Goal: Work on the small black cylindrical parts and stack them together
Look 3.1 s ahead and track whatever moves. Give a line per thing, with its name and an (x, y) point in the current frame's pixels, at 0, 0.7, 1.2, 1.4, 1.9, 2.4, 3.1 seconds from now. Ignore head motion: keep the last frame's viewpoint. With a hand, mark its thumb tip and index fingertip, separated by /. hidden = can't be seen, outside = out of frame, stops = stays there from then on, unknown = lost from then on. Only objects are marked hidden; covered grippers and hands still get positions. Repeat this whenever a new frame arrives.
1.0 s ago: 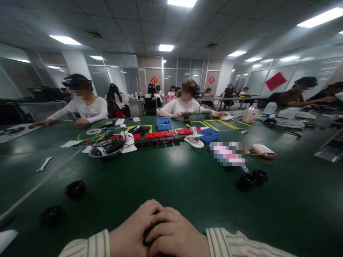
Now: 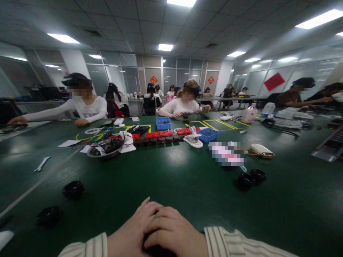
black cylindrical threaded body: (155, 248) (157, 245) (158, 243) stops
small black ring cap: (156, 245) (159, 239) (161, 235) stops
left hand: outside/(170, 223) outside/(166, 231) outside/(169, 219) outside/(165, 229) outside/(168, 231) (161, 250)/(163, 228) outside/(169, 215)
right hand: outside/(145, 250) outside/(148, 253) outside/(151, 224) outside/(154, 227) outside outside/(155, 228) outside/(151, 224)

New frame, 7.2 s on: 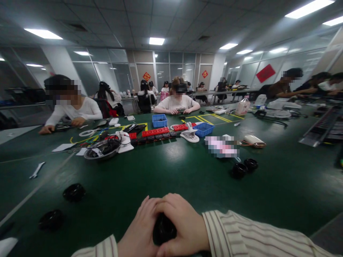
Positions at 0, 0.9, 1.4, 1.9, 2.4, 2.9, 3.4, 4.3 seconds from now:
left hand: (171, 253)/(169, 207) (171, 255)/(170, 212) (163, 249)/(170, 226) (168, 243)/(167, 217) (162, 255)/(171, 227) (169, 256)/(171, 217) (165, 256)/(177, 221) (163, 255)/(172, 225)
right hand: outside/(154, 218) (154, 256)/(157, 222) (169, 249)/(152, 249) (152, 256)/(157, 224) outside/(145, 253) outside/(159, 228) outside outside

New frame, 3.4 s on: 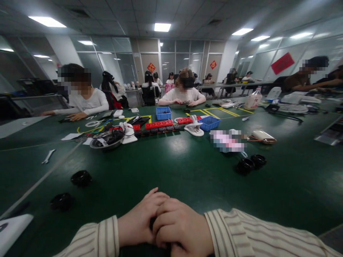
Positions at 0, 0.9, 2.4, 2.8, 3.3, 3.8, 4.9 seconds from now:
black cylindrical threaded body: hidden hidden (162, 203) (160, 204) (205, 210) (251, 177) (219, 175)
left hand: (165, 243)/(178, 211) (164, 241)/(173, 215) (167, 220)/(167, 194) (168, 224)/(163, 183) (168, 225)/(160, 182) unknown
right hand: (168, 250)/(163, 250) (167, 245)/(160, 247) (178, 170)/(182, 169) (164, 191)/(161, 180) (203, 215)/(198, 202) (247, 179)/(247, 171) (214, 177)/(216, 166)

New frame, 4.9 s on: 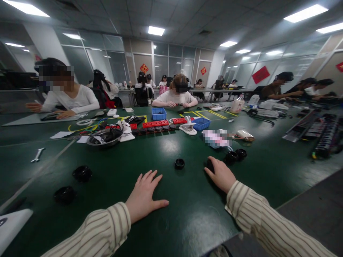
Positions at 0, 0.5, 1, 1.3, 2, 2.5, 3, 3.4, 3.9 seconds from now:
black cylindrical threaded body: (211, 166) (238, 172) (244, 172) (242, 171) (250, 172) (241, 169) stops
small black ring cap: (180, 163) (180, 163) (180, 163) (180, 163) (180, 163) (180, 163) (174, 166) (226, 192) (270, 164)
right hand: (207, 168)/(208, 159) (233, 172)/(237, 163) (238, 169)/(241, 164) (236, 170)/(239, 163) (243, 170)/(250, 160) (235, 168)/(235, 162) (173, 168)/(172, 166) (232, 198)/(220, 188) (285, 158)/(267, 156)

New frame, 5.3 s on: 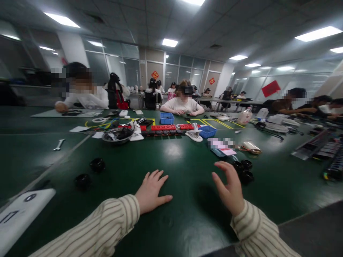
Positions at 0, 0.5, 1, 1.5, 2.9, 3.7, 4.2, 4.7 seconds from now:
black cylindrical part with cap: (98, 165) (94, 164) (134, 177) (175, 190) (170, 193) (170, 192) (163, 190) (166, 189)
right hand: (216, 173)/(216, 165) (90, 160)/(92, 154) (136, 150)/(139, 147) (176, 184)/(175, 187) (167, 194)/(167, 185) (171, 199)/(166, 186) (172, 197)/(161, 186) (166, 194)/(164, 181)

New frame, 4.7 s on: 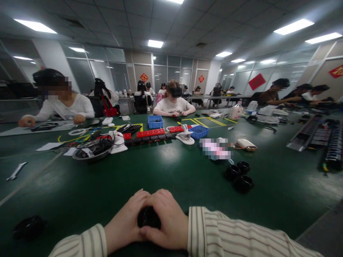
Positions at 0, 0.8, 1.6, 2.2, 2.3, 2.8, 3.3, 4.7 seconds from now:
black cylindrical part with cap: (148, 218) (151, 218) (149, 223) (146, 218) (149, 214) (150, 188) (152, 162) (153, 162)
left hand: (154, 232)/(158, 208) (155, 242)/(156, 198) (156, 235)/(158, 201) (150, 224)/(157, 207) (150, 220)/(156, 199) (155, 196)/(151, 188) (156, 169)/(155, 163) (155, 170)/(152, 164)
right hand: (143, 234)/(142, 211) (141, 238)/(144, 208) (147, 234)/(139, 218) (155, 226)/(141, 224) (153, 225)/(140, 213) (145, 189)/(146, 184) (150, 156)/(152, 152) (147, 164)/(150, 160)

